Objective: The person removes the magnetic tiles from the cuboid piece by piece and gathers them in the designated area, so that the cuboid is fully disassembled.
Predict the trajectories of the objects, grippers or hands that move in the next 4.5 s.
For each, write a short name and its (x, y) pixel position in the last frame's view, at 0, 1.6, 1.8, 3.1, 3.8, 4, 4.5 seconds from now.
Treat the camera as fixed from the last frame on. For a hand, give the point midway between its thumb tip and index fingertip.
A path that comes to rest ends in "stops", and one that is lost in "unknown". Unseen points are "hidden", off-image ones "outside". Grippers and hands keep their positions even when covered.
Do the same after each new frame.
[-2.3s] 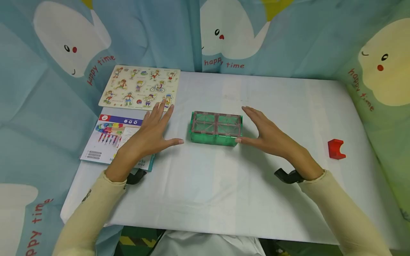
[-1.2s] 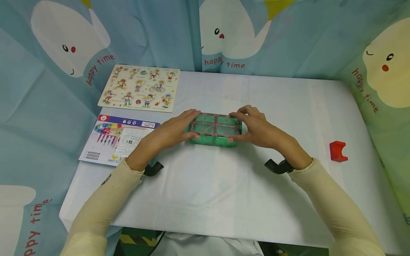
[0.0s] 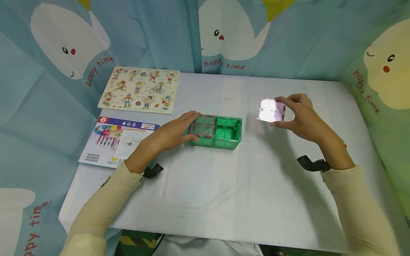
pink square magnetic tile: (271, 111) (302, 114) (306, 114) stops
pink square magnetic tile: (204, 126) (204, 126) (204, 126) (204, 125) (218, 114) (240, 106) (278, 112)
right hand: (282, 113) (303, 111) (273, 108) (215, 128) (231, 117) (252, 110) (291, 111)

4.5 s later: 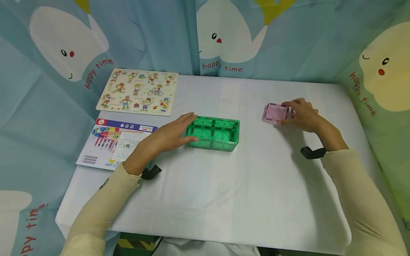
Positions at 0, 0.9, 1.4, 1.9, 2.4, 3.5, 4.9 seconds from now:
green square magnetic tile: (237, 134) (237, 134) (237, 134) (242, 135) (243, 138) (247, 111) (247, 111)
right hand: (288, 113) (284, 114) (247, 129) (250, 128) (253, 139) (258, 112) (238, 146)

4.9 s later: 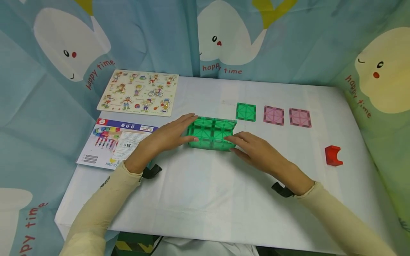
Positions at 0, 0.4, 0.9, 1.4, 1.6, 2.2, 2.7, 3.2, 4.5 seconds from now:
green square magnetic tile: (222, 146) (222, 146) (224, 145) (254, 133) (252, 134) (248, 134) (253, 135) stops
green square magnetic tile: (225, 125) (225, 125) (225, 125) (225, 125) (225, 125) (225, 125) (225, 125) (224, 125) (232, 113)
right hand: (238, 146) (237, 150) (242, 149) (268, 127) (265, 127) (260, 127) (241, 122) (235, 124) (244, 114)

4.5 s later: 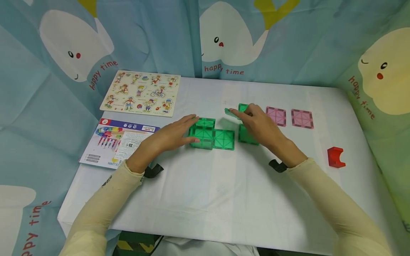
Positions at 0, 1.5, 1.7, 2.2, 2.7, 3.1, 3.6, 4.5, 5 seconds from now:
green square magnetic tile: (234, 114) (278, 138) stops
green square magnetic tile: (224, 139) (224, 139) (224, 139) (224, 139) (224, 139) (223, 139) (225, 139) (294, 135) (304, 140)
right hand: (245, 115) (288, 130) (287, 130) (273, 124) (232, 139) (231, 140) (233, 140) (301, 135) (314, 143)

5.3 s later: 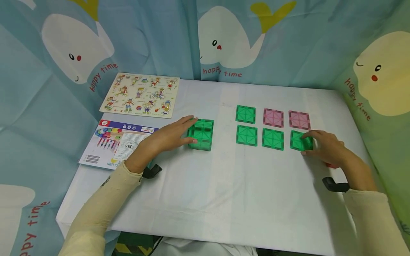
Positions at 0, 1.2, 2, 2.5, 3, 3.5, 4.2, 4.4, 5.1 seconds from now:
green square magnetic tile: (200, 146) (198, 144) (196, 152) (215, 148) (246, 146) (245, 155) (244, 158) (242, 161) (242, 161)
right hand: (310, 146) (211, 145) (210, 159) (228, 147) (261, 142) (257, 149) (257, 153) (254, 148) (215, 125)

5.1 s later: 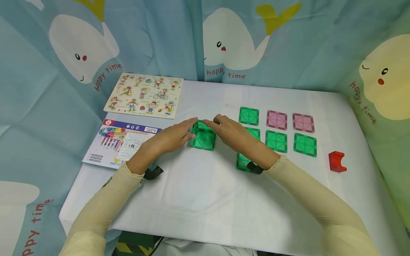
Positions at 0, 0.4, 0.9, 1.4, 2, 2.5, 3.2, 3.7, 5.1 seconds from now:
green square magnetic tile: (206, 126) (205, 127) (219, 118) (259, 122) (281, 163) (278, 169) stops
green square magnetic tile: (204, 141) (204, 141) (204, 141) (204, 141) (204, 141) (204, 141) (204, 141) (203, 141) (278, 147)
right hand: (218, 126) (217, 126) (229, 119) (273, 117) (295, 152) (290, 161) (248, 142) (214, 140) (287, 148)

